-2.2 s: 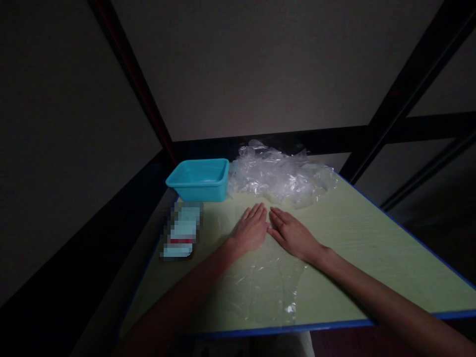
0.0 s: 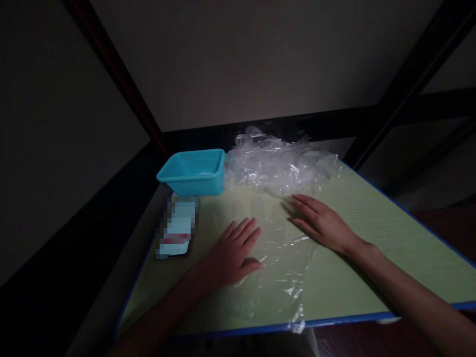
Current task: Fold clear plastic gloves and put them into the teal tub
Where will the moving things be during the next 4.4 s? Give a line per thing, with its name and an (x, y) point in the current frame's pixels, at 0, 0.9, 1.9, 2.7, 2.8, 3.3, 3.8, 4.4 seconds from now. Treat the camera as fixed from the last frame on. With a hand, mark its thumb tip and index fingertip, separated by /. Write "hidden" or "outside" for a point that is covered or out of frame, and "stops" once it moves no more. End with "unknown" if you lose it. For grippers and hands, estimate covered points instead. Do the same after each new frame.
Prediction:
left hand: (260, 268)/(262, 233) (225, 223)/(224, 205) (237, 225)/(241, 207) (259, 253)/(260, 222) (259, 254)/(260, 221) (264, 251)/(265, 249) (271, 271)/(273, 269) (271, 273)/(277, 267)
right hand: (293, 220)/(286, 204) (248, 238)/(239, 226) (248, 249)/(240, 240) (277, 209)/(272, 211) (280, 208)/(274, 211) (306, 239)/(299, 230) (311, 242)/(306, 239) (310, 244)/(295, 238)

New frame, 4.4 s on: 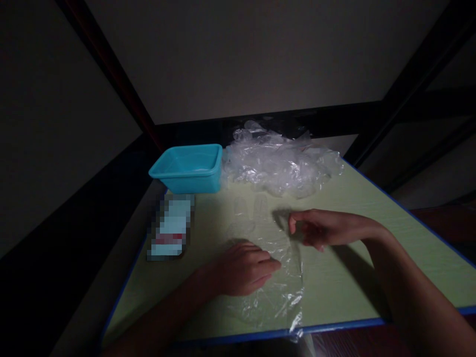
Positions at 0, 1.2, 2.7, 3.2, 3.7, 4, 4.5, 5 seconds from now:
left hand: (270, 275)/(276, 269) (272, 277)/(282, 272) (293, 327)/(281, 325) (295, 328)/(283, 327) (298, 328)/(287, 327) (295, 327)/(284, 328) (286, 334)/(290, 311) (287, 325)/(290, 305)
right hand: (312, 245)/(296, 239) (269, 228)/(273, 235) (298, 240)/(280, 227) (294, 249)/(276, 237) (297, 248)/(279, 236) (297, 248)/(278, 238) (284, 246)/(280, 237) (281, 243)/(282, 239)

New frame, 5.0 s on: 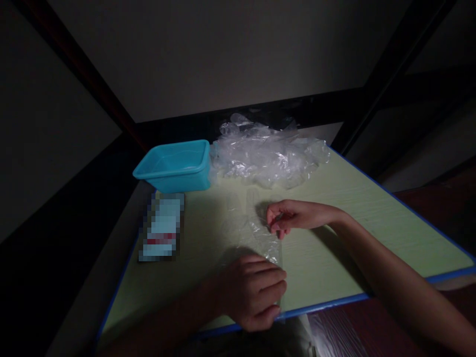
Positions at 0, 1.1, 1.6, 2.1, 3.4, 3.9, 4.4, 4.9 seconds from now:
left hand: (280, 309)/(282, 291) (290, 342)/(295, 272) outside/(305, 287) outside/(307, 293) outside/(306, 291) (290, 337)/(298, 267) (256, 251)/(243, 217) (256, 247)/(247, 212)
right hand: (271, 233)/(272, 229) (270, 202)/(267, 206) (262, 212)/(250, 196) (262, 207)/(251, 192) (262, 193)/(256, 190) (271, 180)/(271, 193) (266, 195)/(268, 199) (275, 195)/(275, 197)

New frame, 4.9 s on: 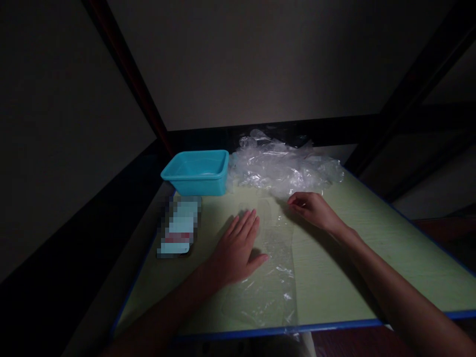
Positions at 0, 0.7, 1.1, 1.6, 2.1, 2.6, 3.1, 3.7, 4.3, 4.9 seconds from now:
clear plastic glove: (264, 258) (263, 259) (264, 258) (262, 253) (263, 253) (261, 253) (263, 260) (285, 258) (273, 257) (268, 247)
right hand: (289, 207)/(288, 209) (286, 209)/(284, 208) (282, 209)/(281, 213) (281, 213)/(278, 218) (272, 230)/(265, 233) (275, 274)/(264, 267) (247, 338)/(239, 313) (344, 312)/(325, 302) (324, 286)/(292, 276) (317, 283)/(295, 268)

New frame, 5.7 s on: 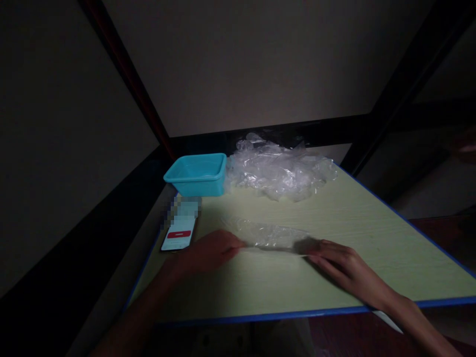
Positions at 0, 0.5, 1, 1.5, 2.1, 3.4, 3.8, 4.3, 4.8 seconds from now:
clear plastic glove: (268, 239) (272, 235) (270, 233) (269, 234) (259, 232) (256, 233) stops
right hand: (311, 258)/(303, 263) (310, 236)/(308, 240) (312, 235)/(307, 220) (312, 234)/(308, 219) (292, 235)/(277, 224) (271, 258)/(272, 222) stops

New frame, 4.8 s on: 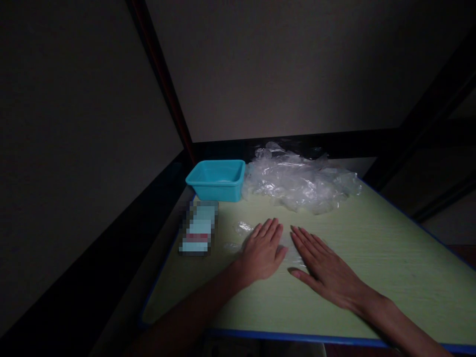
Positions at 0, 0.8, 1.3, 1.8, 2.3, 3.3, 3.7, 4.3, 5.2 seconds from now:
clear plastic glove: (274, 245) (273, 244) (277, 246) (281, 245) (279, 245) (281, 245) (288, 243) (279, 243) (272, 244)
left hand: (286, 249)/(282, 227) (262, 242)/(261, 223) (262, 243)/(261, 222) (256, 241)/(260, 223) (261, 242)/(260, 222) (270, 262)/(275, 244) (260, 246)/(266, 249) (250, 232)/(251, 224) (309, 257)/(308, 257)
right hand: (291, 273)/(290, 234) (292, 274)/(292, 235) (308, 272)/(311, 233) (243, 262)/(257, 232) (281, 271)/(296, 240) (329, 261)/(315, 258) (334, 235)/(327, 240) (323, 230)/(324, 230) (330, 273)/(320, 264)

